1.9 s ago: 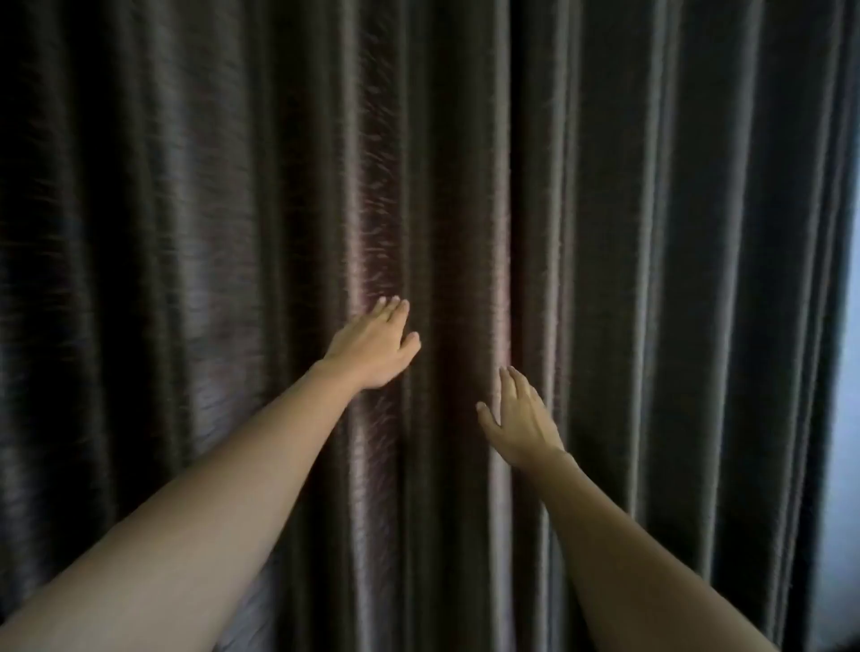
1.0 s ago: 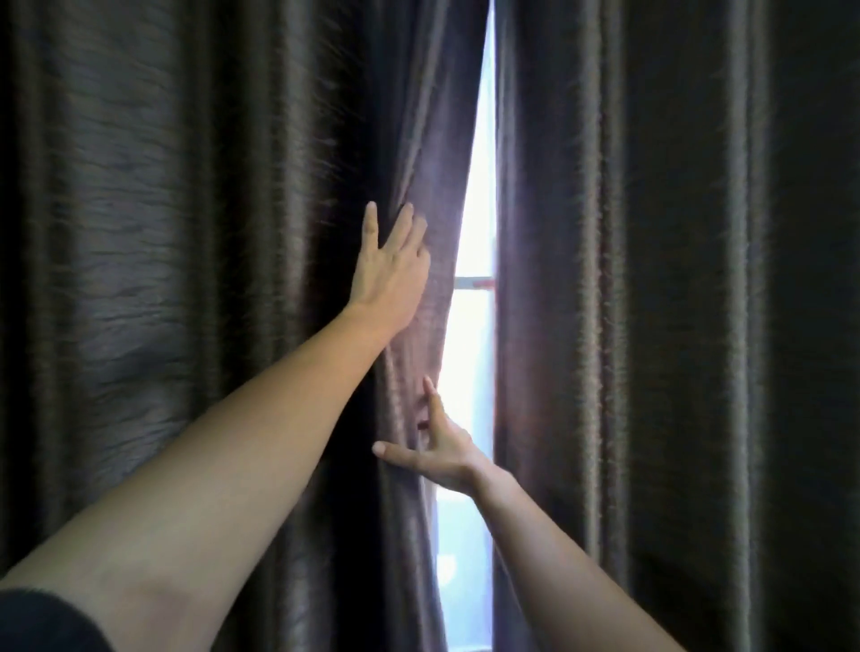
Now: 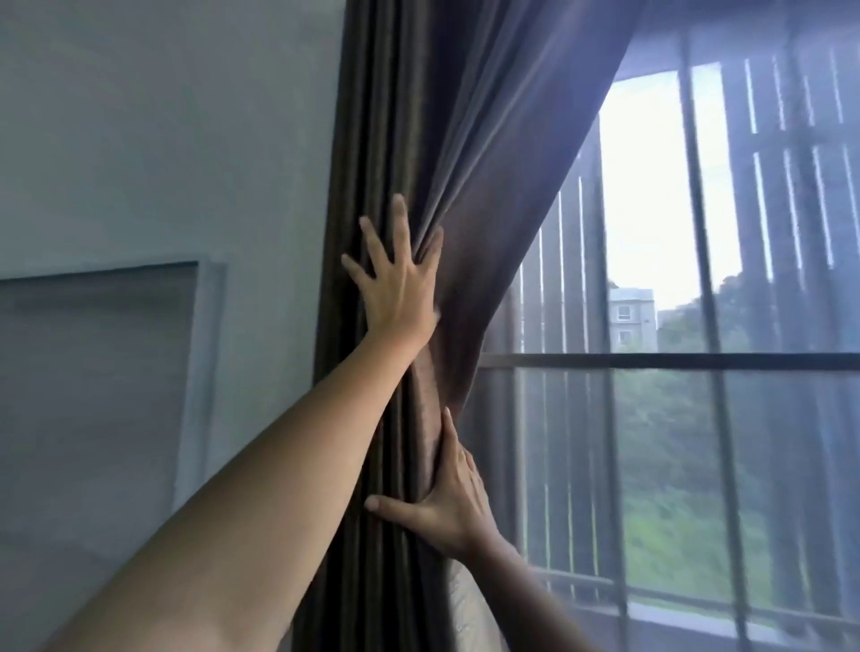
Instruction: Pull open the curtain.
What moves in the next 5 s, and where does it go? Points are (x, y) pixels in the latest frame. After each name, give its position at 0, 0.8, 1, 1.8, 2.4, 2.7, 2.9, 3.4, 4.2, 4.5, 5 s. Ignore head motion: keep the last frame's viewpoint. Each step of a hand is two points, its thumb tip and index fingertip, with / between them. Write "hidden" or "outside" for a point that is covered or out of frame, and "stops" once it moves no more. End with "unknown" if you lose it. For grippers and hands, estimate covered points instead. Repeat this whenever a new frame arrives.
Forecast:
brown pleated curtain panel: (430, 296) (301, 326) (319, 337) (502, 390) hidden hidden hidden hidden hidden hidden hidden
left hand: (431, 306)/(434, 224) (296, 303)/(265, 286) (323, 315)/(274, 279) (755, 361)/(706, 260) outside outside outside outside unknown
right hand: (358, 501)/(441, 399) (205, 492)/(295, 394) (239, 510)/(319, 410) (794, 639)/(766, 499) outside outside outside unknown

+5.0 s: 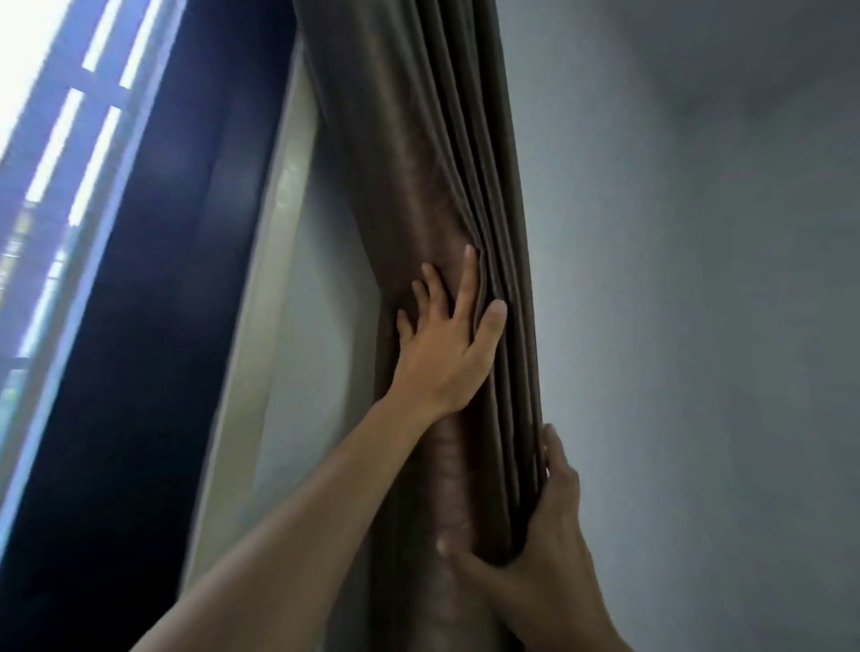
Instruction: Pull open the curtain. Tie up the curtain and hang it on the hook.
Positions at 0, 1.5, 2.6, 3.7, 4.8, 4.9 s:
brown pleated curtain panel: (470, 363) outside hidden hidden hidden outside
left hand: (494, 304)/(464, 246) outside outside outside outside outside

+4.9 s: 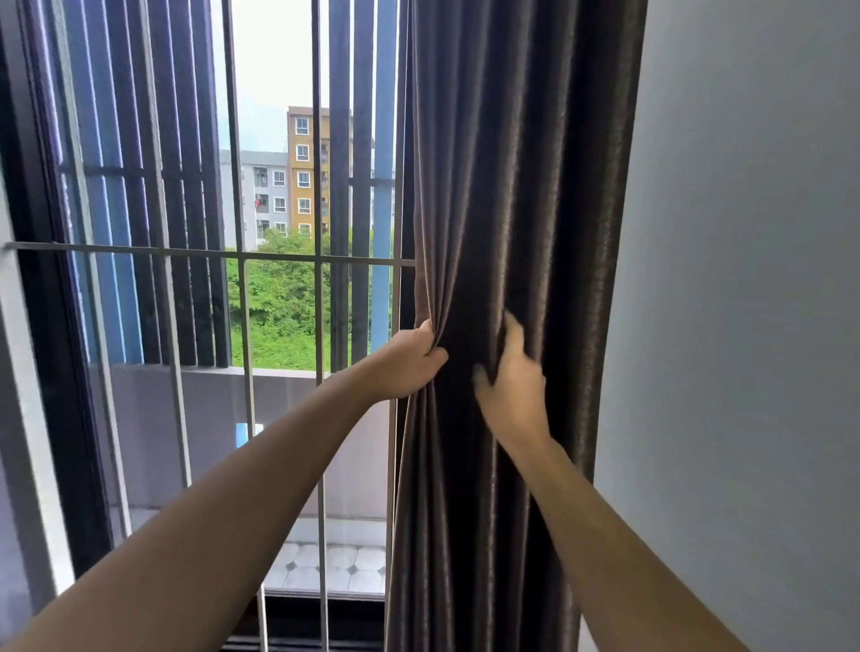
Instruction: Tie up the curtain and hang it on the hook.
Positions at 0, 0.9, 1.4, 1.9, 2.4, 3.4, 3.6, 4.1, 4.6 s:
brown pleated curtain panel: (508, 302) (512, 315) (512, 314) (508, 308) (475, 304) (487, 291) (478, 291) (480, 299) (477, 309)
left hand: (442, 349)/(440, 344) (453, 355)/(453, 343) (456, 348)/(455, 329) (462, 365)/(453, 326) (467, 361)/(473, 326) (448, 380)/(469, 362) (446, 375)/(466, 348) (449, 366)/(470, 331) (444, 352)/(424, 343)
right hand: (476, 369)/(506, 310) (492, 355)/(548, 303) (459, 451)/(456, 407) (527, 404)/(585, 354) (470, 473)/(449, 407) (525, 323)/(489, 321) (512, 323)/(471, 331) (513, 320)/(468, 330) (499, 351)/(466, 349)

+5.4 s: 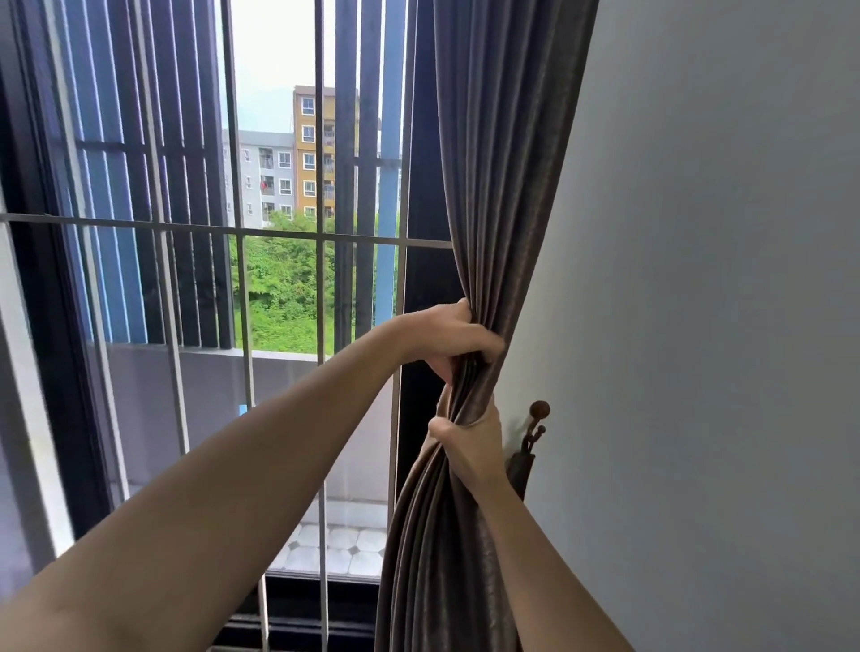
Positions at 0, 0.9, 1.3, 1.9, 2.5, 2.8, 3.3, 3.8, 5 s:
brown pleated curtain panel: (497, 289) (491, 302) (586, 336) (607, 335) (531, 309) (500, 309) (479, 313) (487, 308) (481, 295)
brown fabric tieback strap: (519, 477) (519, 477) (519, 477) (509, 522) (390, 420) (358, 439) (379, 495) (479, 528) (511, 442)
left hand: (499, 357)/(484, 335) (489, 308)/(493, 305) (502, 414)/(500, 433) (515, 461)/(513, 465) (443, 401)/(413, 400) (426, 415)/(387, 414) (443, 449)/(424, 448) (503, 451)/(495, 465) (511, 426)/(467, 398)
right hand: (430, 424)/(441, 398) (460, 441)/(471, 416) (548, 436)/(548, 419) (573, 431)/(575, 417) (497, 428)/(505, 408) (470, 423)/(475, 402) (441, 404)/(476, 362) (450, 342)/(495, 296) (450, 323)/(498, 288)

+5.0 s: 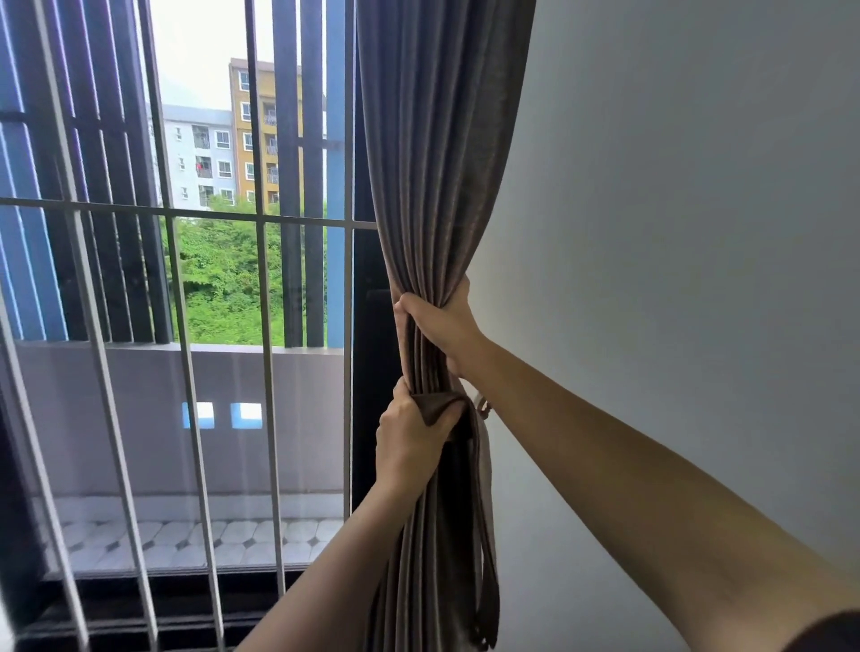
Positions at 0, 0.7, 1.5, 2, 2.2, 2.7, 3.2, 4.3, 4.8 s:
brown pleated curtain panel: (427, 276) (422, 301) (456, 296) (468, 293) (470, 284) (460, 288) (441, 300) (433, 298) (440, 312)
brown fabric tieback strap: (457, 414) (460, 424) (452, 411) (459, 417) (461, 422) (438, 421) (411, 410) (472, 422) (453, 405)
left hand: (460, 401)/(418, 377) (443, 386)/(413, 393) (479, 395)/(444, 395) (446, 413)/(446, 379) (446, 413)/(452, 363) (427, 401)/(415, 410) (378, 402)/(351, 410) (470, 406)/(436, 403) (469, 393)/(419, 372)
right hand: (397, 304)/(445, 270) (469, 413)/(458, 397) (466, 374)/(460, 360) (438, 426)/(454, 365) (440, 423)/(439, 385) (414, 376)/(462, 316) (406, 332)/(454, 277) (401, 323)/(466, 262) (523, 401)/(526, 394)

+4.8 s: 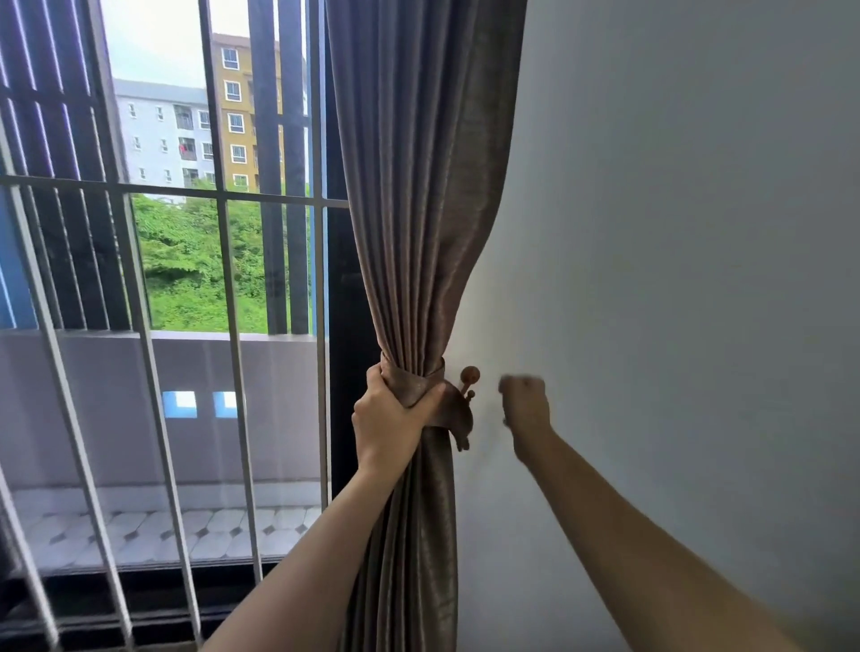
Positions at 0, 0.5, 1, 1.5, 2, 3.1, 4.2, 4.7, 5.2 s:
brown pleated curtain panel: (414, 296) (401, 294) (400, 301) (403, 300) (403, 312) (425, 313) (416, 322) (429, 326) (425, 320)
brown fabric tieback strap: (427, 394) (423, 396) (418, 393) (417, 396) (405, 403) (426, 407) stops
left hand: (444, 381)/(392, 359) (431, 382)/(386, 357) (428, 380)/(383, 353) (433, 396)/(388, 360) (390, 469)/(382, 450) (420, 401)/(413, 370) (390, 473)/(380, 476) (404, 469)/(392, 487) (404, 498)/(390, 509)
right hand: (503, 389)/(506, 381) (479, 412)/(475, 406) (473, 396)/(471, 388) (462, 423)/(457, 420) (413, 461)/(424, 435) (434, 377)/(435, 378) (408, 469)/(427, 468) (447, 478)/(463, 482) (445, 481)/(438, 450)

